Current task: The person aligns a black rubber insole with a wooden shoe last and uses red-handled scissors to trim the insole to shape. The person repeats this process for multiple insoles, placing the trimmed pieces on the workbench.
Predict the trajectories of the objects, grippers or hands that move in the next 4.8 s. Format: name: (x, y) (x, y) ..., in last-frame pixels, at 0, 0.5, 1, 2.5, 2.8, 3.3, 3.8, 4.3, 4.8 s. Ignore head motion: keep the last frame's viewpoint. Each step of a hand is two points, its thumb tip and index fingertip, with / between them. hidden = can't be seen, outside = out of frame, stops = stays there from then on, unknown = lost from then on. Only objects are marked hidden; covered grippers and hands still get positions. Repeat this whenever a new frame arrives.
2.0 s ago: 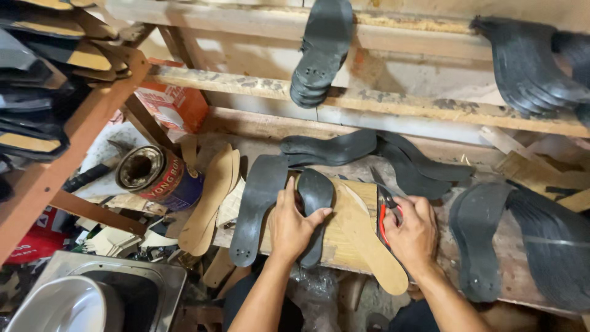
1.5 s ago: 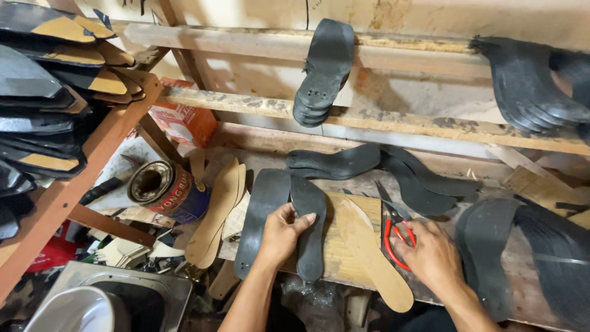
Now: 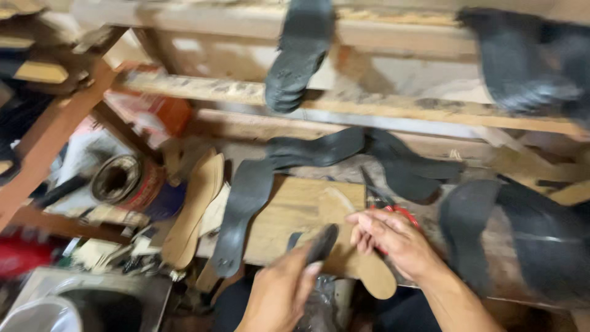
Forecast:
black rubber insole with trimmed toe: (320, 247) (311, 254) (329, 214) (467, 239) stops
black rubber insole: (242, 214) (242, 214) (242, 214) (250, 189) (277, 196) (278, 201) (287, 181) (323, 233) (324, 229)
tan insole template: (361, 254) (361, 254) (361, 254) (361, 254) (361, 254) (356, 222) (313, 213) (303, 223) (305, 226)
left hand: (317, 273)/(316, 242) (302, 222)/(301, 222) (318, 214)/(318, 193) (254, 194)/(230, 167) (263, 187)/(259, 165) (268, 211)/(256, 190) (294, 197)/(300, 195) (289, 203)/(286, 194) (287, 209)/(280, 194)
right hand: (365, 226)/(352, 223) (398, 224)/(400, 214) (409, 233)/(413, 218) (435, 255)/(441, 244) (371, 245)/(376, 229) (366, 235)/(364, 217) (326, 230)/(329, 214) (328, 276)/(333, 231) (335, 274)/(350, 229)

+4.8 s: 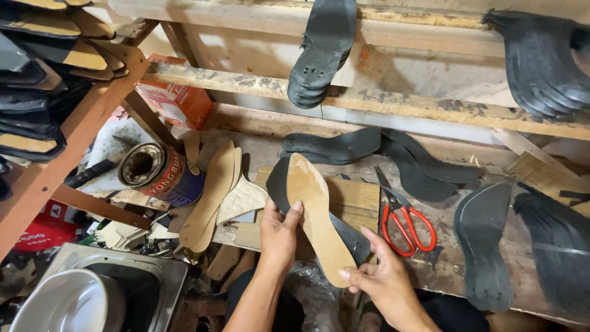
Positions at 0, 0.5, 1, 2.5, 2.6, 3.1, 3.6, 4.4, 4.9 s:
black rubber insole: (336, 226) (311, 238) (314, 187) stops
tan insole template: (318, 221) (327, 224) (324, 233) (325, 233) (325, 233) (324, 234) (323, 233) (325, 239) (327, 242)
left hand: (300, 204)/(295, 189) (295, 206)/(305, 194) (310, 208)/(306, 196) (298, 209)/(303, 201) (298, 209)/(302, 201) (298, 209)/(302, 202) (300, 209)/(302, 201) (303, 211)/(304, 200) (305, 214)/(307, 205)
right hand: (344, 271)/(362, 229) (357, 272)/(356, 246) (361, 275)/(359, 253) (371, 268)/(367, 254) (371, 269)/(367, 254) (369, 269)/(365, 256) (367, 268)/(363, 256) (365, 279)/(360, 264) (363, 288)/(357, 272)

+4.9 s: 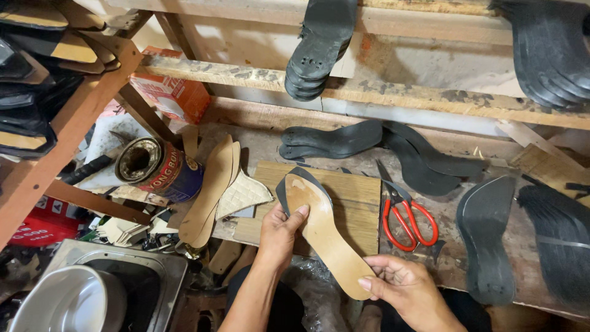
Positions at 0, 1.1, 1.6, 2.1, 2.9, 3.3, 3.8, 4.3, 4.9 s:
black rubber insole: (312, 181) (317, 187) (321, 187) (320, 186) (345, 195) (351, 197) (353, 198) (328, 197) (327, 197)
tan insole template: (327, 237) (324, 244) (326, 246) (326, 248) (336, 252) (339, 254) stops
red-handled scissors: (401, 207) (401, 207) (409, 198) stops
thin silver pen: hidden hidden hidden hidden (395, 225) (368, 225) (371, 229) (348, 203) (344, 200)
left hand: (306, 209)/(308, 199) (307, 211)/(310, 203) (310, 212)/(313, 203) (310, 213)/(315, 206) (330, 219)/(335, 213) (334, 220)/(340, 214) stops
right hand: (364, 282)/(358, 266) (397, 247)/(397, 238) (409, 235)/(405, 218) (388, 224)/(387, 209) (392, 223)/(386, 211) (377, 228)/(364, 220) (375, 233)/(359, 222) (353, 214)/(345, 209) (342, 211)/(341, 206)

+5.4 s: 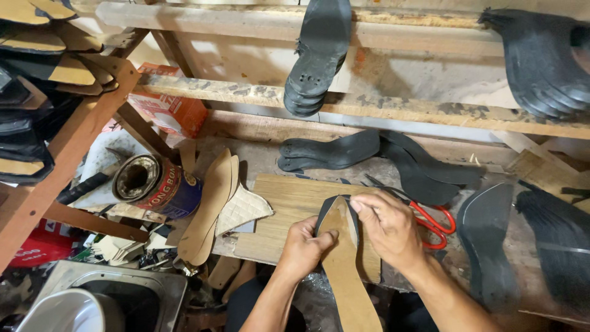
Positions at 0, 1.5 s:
right hand: (356, 206)/(354, 199) (341, 234)/(335, 228)

